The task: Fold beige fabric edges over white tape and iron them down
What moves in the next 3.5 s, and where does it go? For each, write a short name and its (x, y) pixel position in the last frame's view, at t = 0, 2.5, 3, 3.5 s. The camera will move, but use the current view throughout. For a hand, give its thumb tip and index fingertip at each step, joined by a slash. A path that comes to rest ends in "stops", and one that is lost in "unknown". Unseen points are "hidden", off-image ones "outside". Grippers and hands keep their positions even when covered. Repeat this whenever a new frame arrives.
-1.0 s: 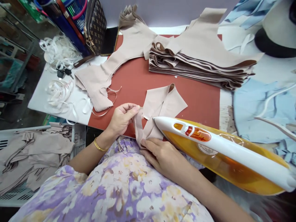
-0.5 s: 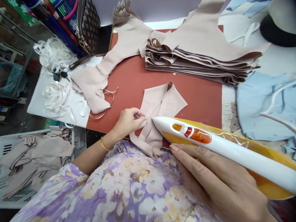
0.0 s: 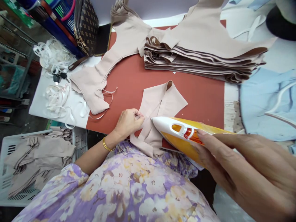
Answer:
left hand: (143, 118)/(142, 118) (136, 117)/(136, 117) stops

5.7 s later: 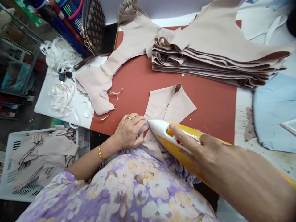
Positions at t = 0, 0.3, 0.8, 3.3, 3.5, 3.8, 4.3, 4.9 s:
yellow and white iron: (203, 155) (205, 140) (206, 124) hidden hidden (195, 147) (193, 132) (189, 131)
beige fabric underwear piece: (163, 112) (163, 107) (160, 102) (164, 110) (167, 98) stops
left hand: (141, 133)/(147, 122) (141, 133)/(147, 123) (141, 133)/(146, 124) (144, 115)/(143, 112) (137, 113)/(135, 108) (140, 120)/(141, 105) (152, 122)/(150, 112) (151, 117)/(149, 110)
right hand: (205, 152)/(172, 130) (213, 142)/(171, 120) (198, 124)/(168, 118) unknown

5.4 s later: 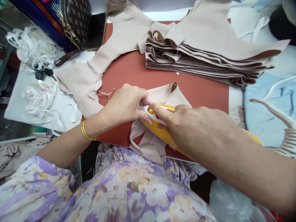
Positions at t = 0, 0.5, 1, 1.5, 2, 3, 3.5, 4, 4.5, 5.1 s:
yellow and white iron: (187, 131) (184, 127) (194, 124) hidden (220, 164) hidden hidden hidden hidden hidden
beige fabric underwear piece: (164, 97) (164, 97) (164, 97) (164, 97) (164, 97) (161, 120) (163, 123) outside (221, 11) (214, 25)
beige fabric underwear piece: (106, 54) (106, 54) (106, 54) (106, 54) (106, 54) (106, 54) (106, 54) (106, 54) (106, 54) (102, 60)
left hand: (153, 115)/(145, 108) (154, 115)/(144, 104) (154, 109)/(145, 97) (165, 125)/(154, 110) (163, 139)/(155, 126) (144, 121)/(148, 113) (142, 116)/(144, 117) unknown
right hand: (162, 123)/(156, 105) (168, 120)/(155, 101) (166, 109)/(157, 94) (188, 128)/(166, 108) (193, 142)/(164, 127) unknown

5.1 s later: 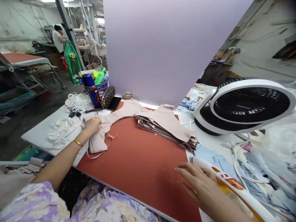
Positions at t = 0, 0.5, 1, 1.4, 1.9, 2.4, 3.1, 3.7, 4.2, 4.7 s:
beige fabric underwear piece: (116, 115) (112, 118) (112, 117) (117, 132) (134, 153) (143, 159) (143, 159) (139, 163) (142, 162) (142, 162)
long white tape strip: (106, 148) (106, 148) (106, 148) (106, 148) (106, 148) (106, 148) (106, 148) (106, 148) (125, 140) (130, 143)
left hand: (100, 124)/(100, 124) (97, 127)/(98, 128) (95, 123)/(98, 123) (107, 162)/(109, 162) (125, 209)/(128, 202) (128, 134)/(128, 131) (139, 140)/(138, 139) (137, 165)/(136, 164) (129, 141)/(129, 138) (132, 142)/(132, 143)
right hand: (184, 179)/(174, 172) (144, 173)/(140, 173) (139, 174)/(137, 175) (133, 136)/(125, 142) (147, 137)/(148, 137) (166, 145)/(168, 148) (164, 154)/(161, 149) (140, 182)/(142, 161) (157, 180)/(156, 160) (173, 186)/(170, 169)

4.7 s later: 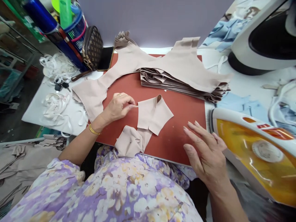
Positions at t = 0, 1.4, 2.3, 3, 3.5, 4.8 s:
yellow and white iron: (259, 151) hidden (202, 178) (194, 172) (193, 170) (183, 162)
long white tape strip: (133, 107) (119, 122) (111, 121) (113, 120) (113, 120) (106, 120)
left hand: (134, 106)/(134, 107) (152, 130)/(152, 133) (141, 126)/(141, 128) (141, 127)/(140, 130) (141, 128)/(140, 129) (134, 125)/(134, 126)

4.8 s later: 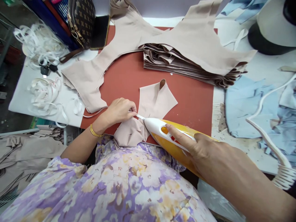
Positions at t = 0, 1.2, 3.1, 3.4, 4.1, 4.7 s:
yellow and white iron: (185, 148) (167, 158) hidden (274, 144) stops
long white tape strip: (104, 109) (97, 113) (118, 101) stops
short white tape backing strip: hidden hidden (149, 121) (149, 121) (140, 117) (216, 177)
left hand: (135, 113)/(134, 115) (132, 113)/(131, 115) (136, 103)/(138, 104) (138, 109)/(140, 109) (139, 112)/(141, 110) (141, 114)/(151, 117)
right hand: (196, 148)/(168, 128) (172, 150)/(155, 121) unknown

